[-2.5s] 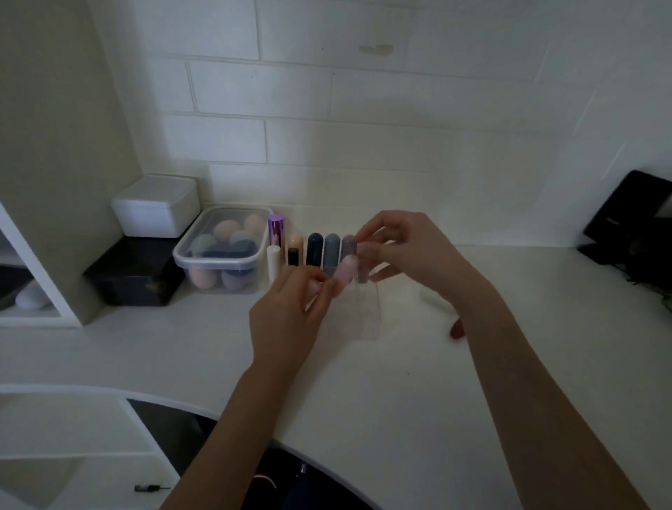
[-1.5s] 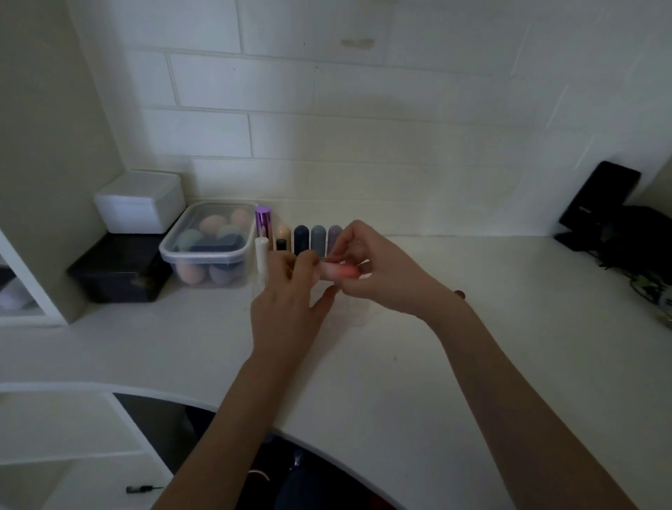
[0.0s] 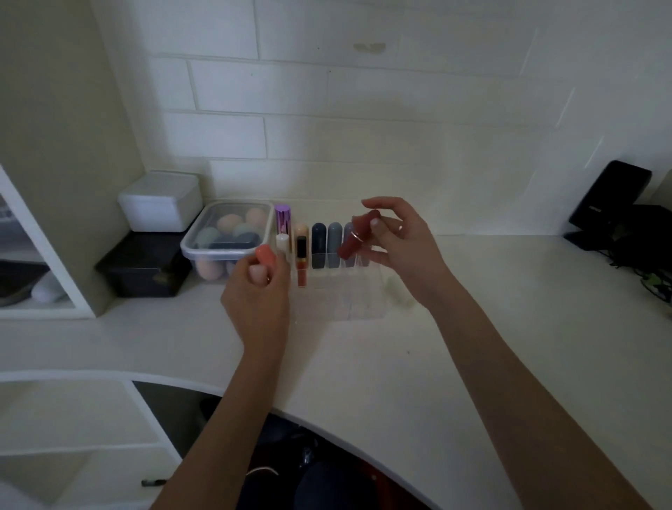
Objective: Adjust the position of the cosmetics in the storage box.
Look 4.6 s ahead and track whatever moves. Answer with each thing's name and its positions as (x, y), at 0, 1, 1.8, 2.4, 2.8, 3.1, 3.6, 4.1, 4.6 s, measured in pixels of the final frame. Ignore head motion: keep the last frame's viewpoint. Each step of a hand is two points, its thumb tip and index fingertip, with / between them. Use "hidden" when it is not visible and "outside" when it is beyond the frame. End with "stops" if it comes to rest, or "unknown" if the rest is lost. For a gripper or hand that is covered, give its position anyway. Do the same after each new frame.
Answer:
dark red cosmetic tube: (358, 234) (321, 259) stops
coral-capped cosmetic tube: (267, 260) (286, 252) (347, 246) (342, 261) stops
pale pink cosmetic tube: (257, 274) (275, 272) (290, 268) (305, 259) (311, 262) (327, 246) (356, 227) (359, 249) (355, 263)
left hand: (273, 250)/(278, 268) (296, 248)/(282, 238) (304, 256)/(287, 232) (315, 264)/(303, 244) (324, 264)/(305, 246) (324, 263)/(305, 238) (305, 258)/(310, 251) (310, 269)/(315, 269) (311, 271)/(316, 271)
right hand: (374, 221)/(365, 207) (304, 229)/(299, 216) (354, 239)/(350, 228) (354, 236)/(342, 232) (337, 242)/(332, 228) (339, 240)/(340, 238) (346, 239)/(340, 213) (349, 254)/(341, 234) (351, 241)/(362, 257)

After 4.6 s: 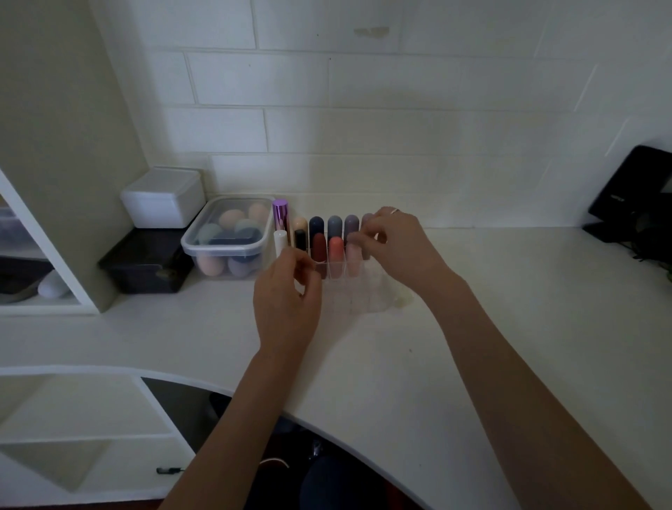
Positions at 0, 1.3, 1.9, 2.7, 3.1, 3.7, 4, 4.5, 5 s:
dark red cosmetic tube: (319, 253) (319, 253) (319, 253) (319, 253) (319, 253) (319, 253) (319, 253) (305, 205) (304, 205)
coral-capped cosmetic tube: (336, 256) (336, 256) (336, 256) (336, 256) (336, 256) (336, 256) (336, 256) (316, 209) hidden
pale pink cosmetic tube: (354, 258) (352, 252) (352, 252) (352, 252) (352, 252) (352, 252) (352, 252) (335, 216) hidden
off-white cosmetic tube: (396, 298) (375, 236) (371, 256) (368, 246) (368, 246) (368, 246) (368, 246) (352, 219) hidden
mauve cosmetic tube: (368, 224) (368, 224) (368, 224) (368, 224) (368, 224) (368, 224) (368, 224) (350, 193) (350, 191)
clear cosmetics storage box: (340, 284) (340, 284) (340, 284) (340, 284) (340, 284) (340, 284) (331, 263) (323, 236) (322, 232)
black-capped lip gloss: (300, 242) (300, 242) (300, 242) (300, 242) (300, 242) (302, 245) (300, 231) (291, 204) (298, 203)
left hand: (309, 266)/(313, 266) (315, 272)/(318, 273) (319, 281)/(320, 282) (344, 287)/(327, 290) (334, 290)/(324, 281) (334, 291)/(325, 278) (325, 287)/(328, 273) (314, 251)/(319, 231) (315, 254)/(320, 237)
right hand: (351, 235)/(362, 252) (372, 227)/(381, 205) (372, 237)/(388, 241) (376, 246)/(386, 269) (294, 214)/(284, 208) (296, 227)/(295, 219) (390, 231)/(390, 221) (350, 225)/(350, 218) (310, 183)/(304, 172)

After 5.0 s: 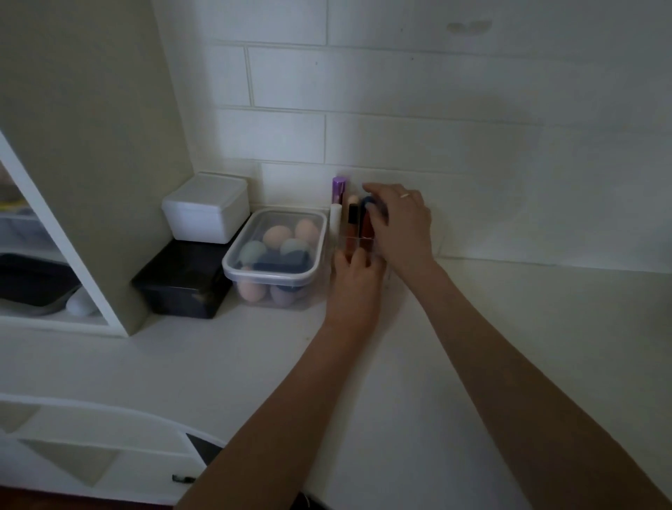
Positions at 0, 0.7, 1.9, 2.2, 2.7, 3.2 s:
right hand: (371, 203)/(364, 188) (353, 206)/(354, 205) (340, 176)/(336, 176) (333, 175)/(343, 180) (354, 199)/(349, 192) (420, 267)/(418, 260)

